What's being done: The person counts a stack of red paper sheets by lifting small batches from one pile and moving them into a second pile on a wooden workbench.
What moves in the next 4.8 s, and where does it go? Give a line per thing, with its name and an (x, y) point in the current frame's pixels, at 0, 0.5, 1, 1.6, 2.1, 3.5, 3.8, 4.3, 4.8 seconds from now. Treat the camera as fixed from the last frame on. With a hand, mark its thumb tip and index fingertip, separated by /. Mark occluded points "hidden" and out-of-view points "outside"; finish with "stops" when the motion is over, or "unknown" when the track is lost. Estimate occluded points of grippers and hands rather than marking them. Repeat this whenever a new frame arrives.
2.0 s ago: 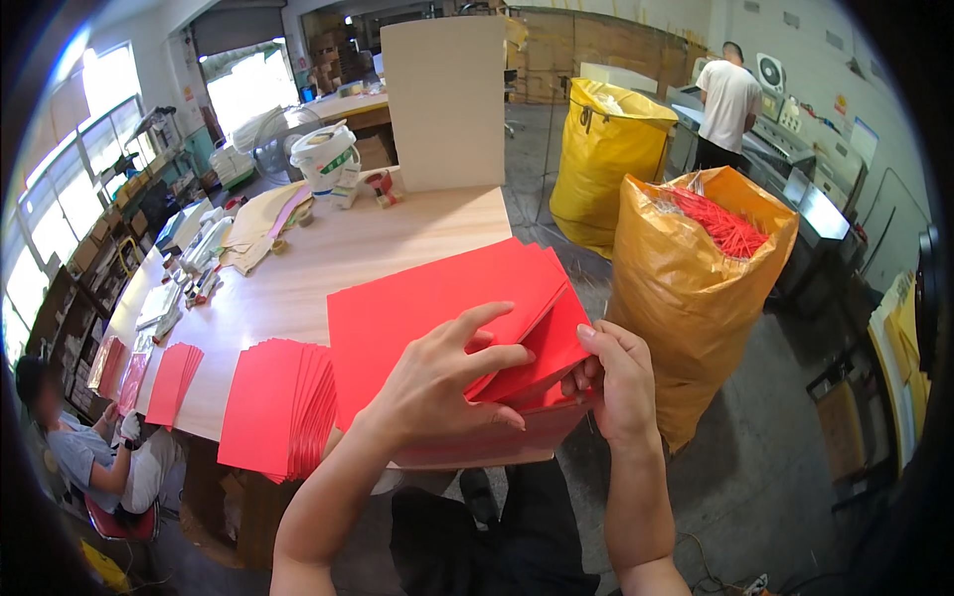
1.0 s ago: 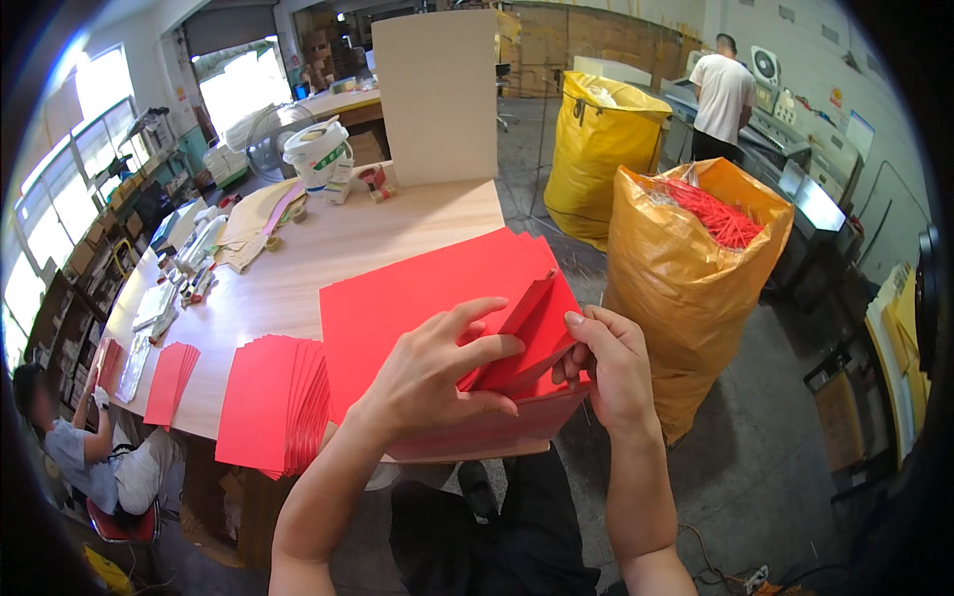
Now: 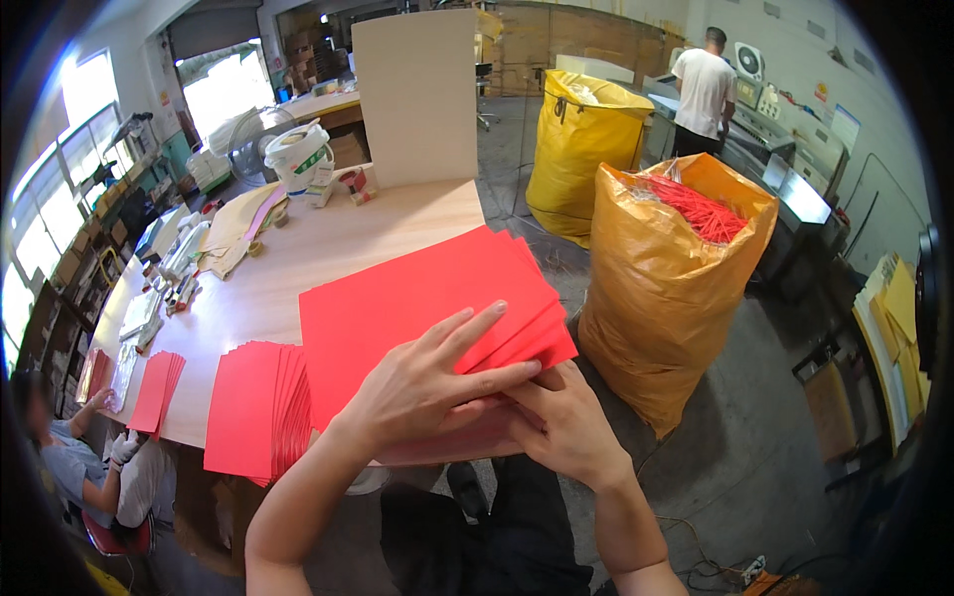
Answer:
batch of red paper sheets: (425, 310) (423, 305) (414, 307) (408, 308) (414, 309) (444, 308) (429, 322) (432, 358) (319, 381)
left hand: (482, 401)/(526, 359) (496, 381)/(493, 311) (481, 362)/(517, 331) (494, 401)/(503, 348) (478, 364)/(512, 329) (399, 381)/(425, 324) (293, 418)/(303, 401) (330, 471)/(345, 452) (296, 471)/(303, 448)
right hand: (515, 417)/(495, 386) (555, 380)/(561, 373) (561, 315)/(574, 358) (557, 313)/(570, 356) (546, 322)/(558, 362) (480, 429)/(485, 371) (489, 419)/(497, 389) (498, 409)/(504, 385) (514, 394)/(513, 357)

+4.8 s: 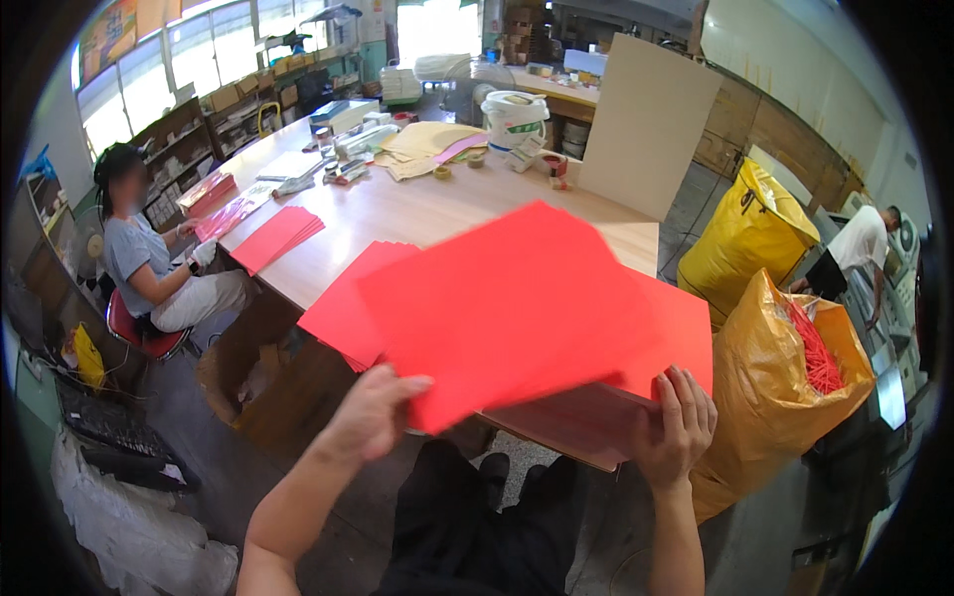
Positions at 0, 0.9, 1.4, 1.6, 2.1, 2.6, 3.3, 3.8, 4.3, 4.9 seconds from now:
batch of red paper sheets: (499, 310) (360, 298) hidden hidden hidden hidden hidden hidden hidden hidden
left hand: (424, 375)/(440, 359) (324, 330)/(341, 333) (311, 348)/(322, 340) (382, 310)/(394, 294) (624, 354)/(633, 345) (626, 363)/(639, 347) (630, 362)/(650, 346) (625, 401)/(633, 356) (635, 389)/(661, 360) (620, 402)/(663, 365)
right hand: (647, 408)/(665, 377) (644, 406)/(662, 374) (638, 400)/(656, 366) (634, 399)/(652, 367) (639, 410)/(657, 382) (694, 410)/(697, 435) (717, 354)/(709, 394) (726, 354)/(714, 392) (725, 349)/(714, 387) (624, 417)/(636, 388)

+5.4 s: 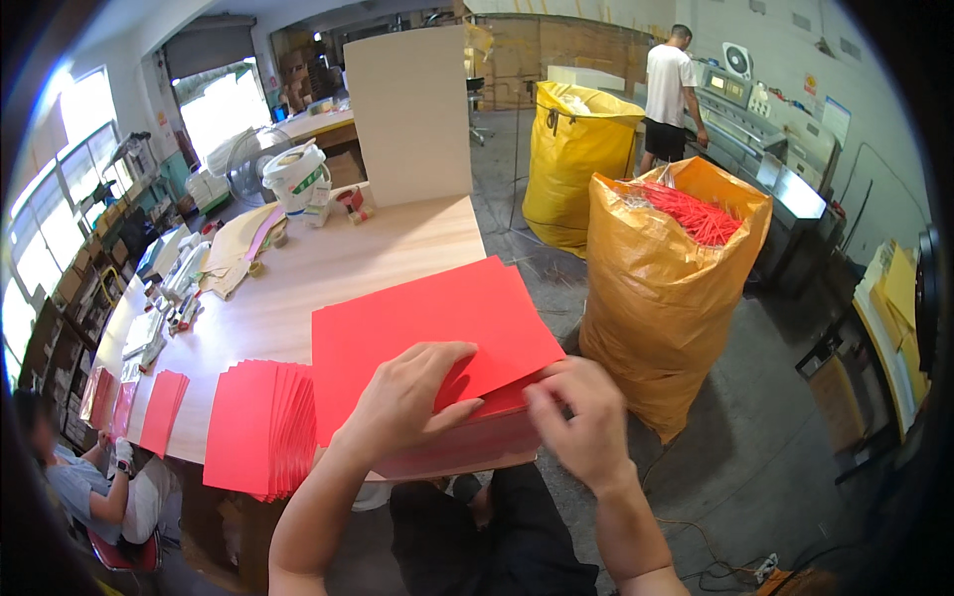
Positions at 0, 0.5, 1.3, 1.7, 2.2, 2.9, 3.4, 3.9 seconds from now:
batch of red paper sheets: (432, 335) (420, 332) (415, 334) (416, 334) (417, 335) (424, 335) (412, 338) (412, 334)
left hand: (473, 403)/(469, 337) (466, 382)/(489, 361) (476, 416)/(484, 368) (464, 390)/(483, 364) (477, 413)/(484, 364) (484, 400)/(490, 356) (470, 378)/(494, 344) (478, 403)/(497, 360)
right hand: (533, 396)/(545, 386) (548, 333)/(561, 369) (548, 329)/(559, 369) (544, 323)/(558, 366) (558, 367)/(565, 372) (535, 406)/(530, 382) (536, 344)/(567, 371) (544, 322)/(553, 363)

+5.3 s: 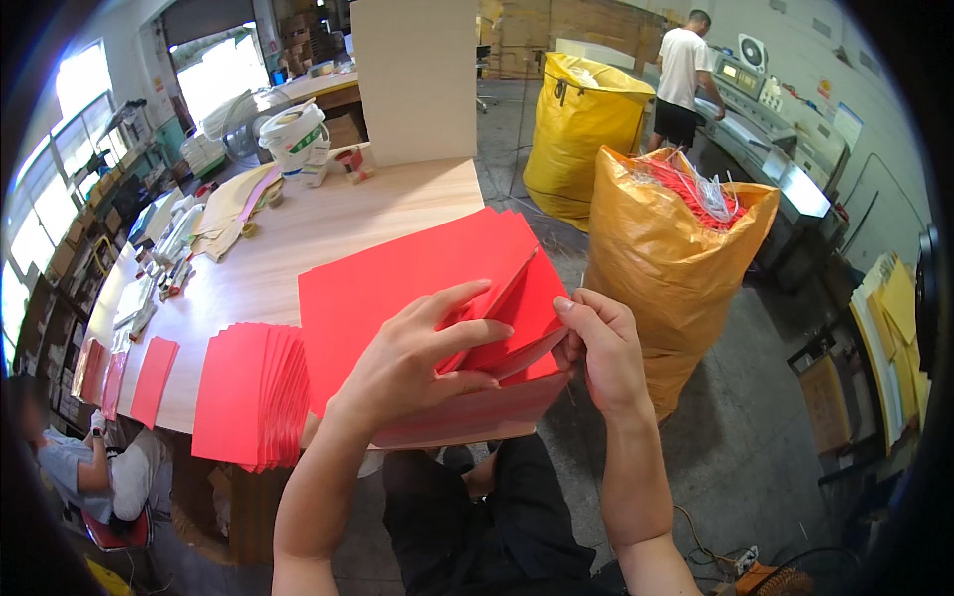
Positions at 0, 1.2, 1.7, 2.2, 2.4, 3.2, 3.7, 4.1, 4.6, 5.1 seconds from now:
batch of red paper sheets: (417, 291) (434, 297) (423, 293) (414, 293) (413, 295) (411, 291) (412, 293) (411, 293) (433, 292) (442, 295)
left hand: (486, 383)/(499, 333) (489, 373)/(526, 312) (494, 364)/(499, 304) (481, 344)/(515, 324) (492, 363)/(513, 325) (488, 372)/(515, 323) (492, 362)/(510, 328) (493, 377)/(509, 329) (482, 389)/(531, 352) (357, 376)/(384, 320)
right hand: (560, 296)/(565, 335) (516, 397)/(509, 359) (572, 351)/(600, 367) (550, 296)/(567, 339) (565, 290)/(575, 333) (582, 288)/(570, 342) (566, 296)/(562, 336) (579, 299)/(573, 339) (497, 407)/(486, 360) (482, 410)/(484, 358)

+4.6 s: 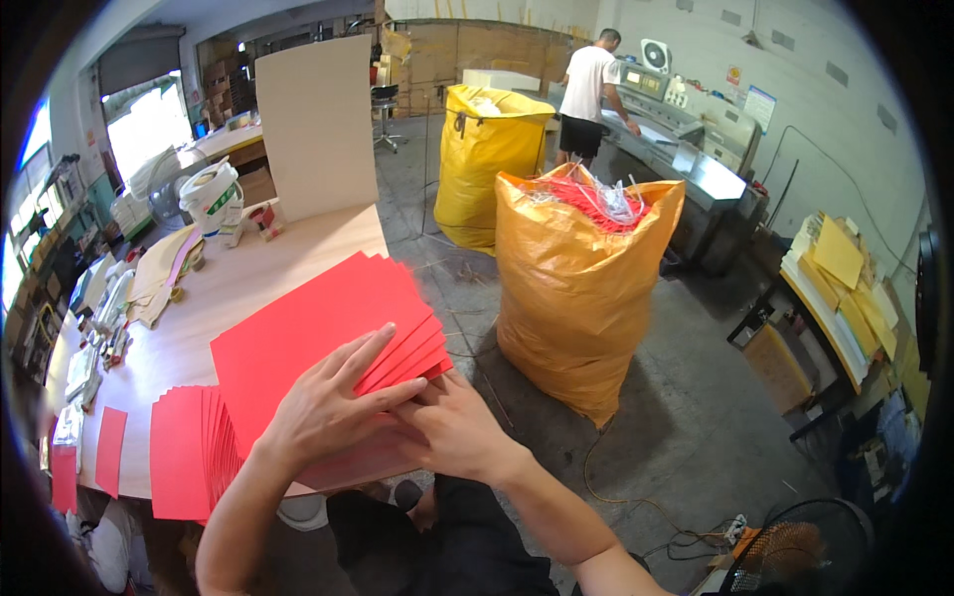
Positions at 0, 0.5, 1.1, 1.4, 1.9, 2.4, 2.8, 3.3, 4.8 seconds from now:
batch of red paper sheets: (325, 340) (333, 341) (331, 385) (331, 390) (221, 452) (146, 444) (181, 453) (190, 447) hidden
left hand: (385, 422)/(417, 382) (275, 422)/(286, 369) (268, 493)/(247, 473) (292, 469)/(305, 442) (209, 538)/(212, 515) (164, 515)/(165, 499) (191, 504)/(195, 493) (183, 503)/(194, 494) (262, 398)/(254, 375)
right hand: (400, 436)/(381, 395) (384, 440)/(377, 393) (397, 430)/(394, 407) (408, 430)/(409, 406) (409, 416)/(407, 374) (411, 415)/(406, 371) (413, 419)/(409, 375) (410, 422)/(394, 381) (510, 306)/(478, 302)

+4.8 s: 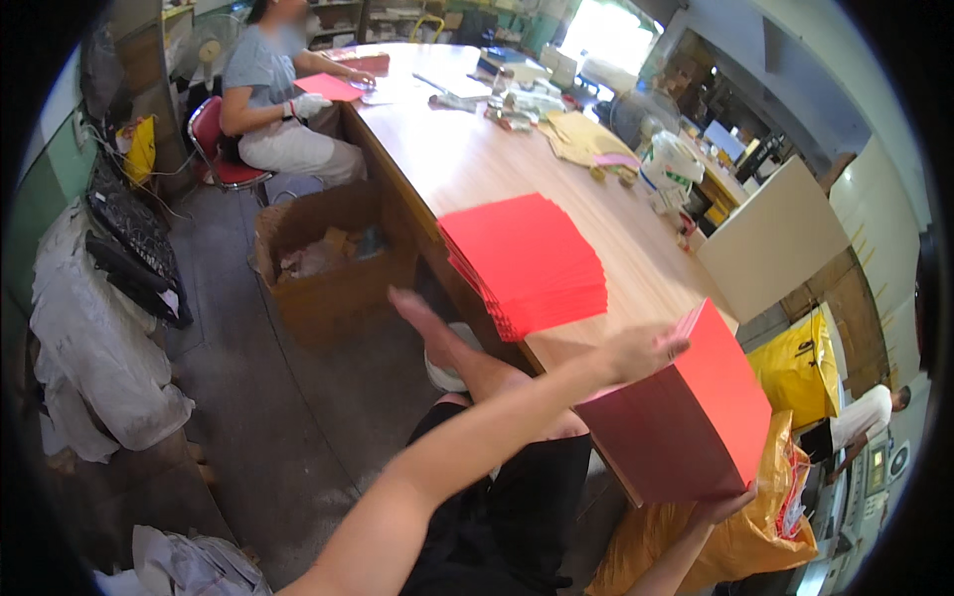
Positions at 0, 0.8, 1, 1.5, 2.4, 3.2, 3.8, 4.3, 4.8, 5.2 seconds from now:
fanned pile of red paper sheets: (525, 264) (520, 254) (516, 255) (500, 209) (480, 159) (489, 163) stops
left hand: (682, 344)/(670, 318) (551, 324)/(574, 266) (544, 326)/(569, 266) (517, 273)/(540, 218) (481, 200)/(501, 160) (858, 487)/(851, 491) (856, 512)/(851, 512) (848, 502)/(841, 507) (592, 280)/(607, 266) (572, 347)/(580, 354)
right hand: (756, 481)/(749, 457) (691, 512)/(678, 488) (656, 505)/(641, 492) (661, 532)/(637, 524) (634, 524)/(619, 517) (609, 508)/(594, 495) (596, 522)/(582, 511) (592, 515)/(577, 507) (655, 515)/(642, 488) (666, 493)/(658, 468)

